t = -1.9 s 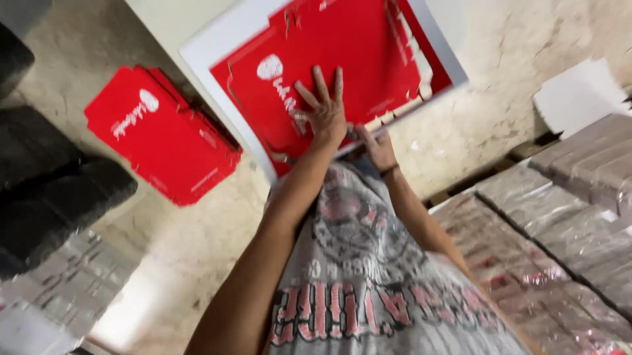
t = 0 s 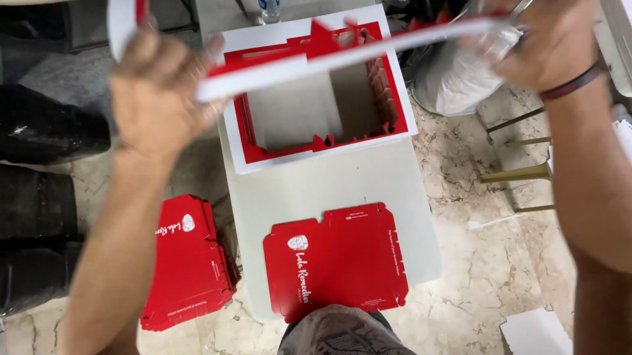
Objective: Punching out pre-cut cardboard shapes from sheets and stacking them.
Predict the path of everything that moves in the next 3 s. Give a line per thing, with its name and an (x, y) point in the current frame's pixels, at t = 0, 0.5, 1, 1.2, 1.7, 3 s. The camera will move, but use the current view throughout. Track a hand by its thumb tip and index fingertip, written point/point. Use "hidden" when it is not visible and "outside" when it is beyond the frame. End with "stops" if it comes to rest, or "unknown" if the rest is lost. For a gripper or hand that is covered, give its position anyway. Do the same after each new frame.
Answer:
red and white cardboard offcut frame: (316, 44) (306, 87) (260, 165) (260, 165) (260, 165) hidden
red printed cardboard box blank: (336, 261) (336, 261) (336, 261) (336, 261) (335, 250) (374, 234)
left hand: (235, 80)/(218, 37) (270, 170)/(278, 142) (277, 189)/(254, 164) (292, 269)/(261, 251) (301, 269)/(276, 255) (267, 291)/(252, 271)

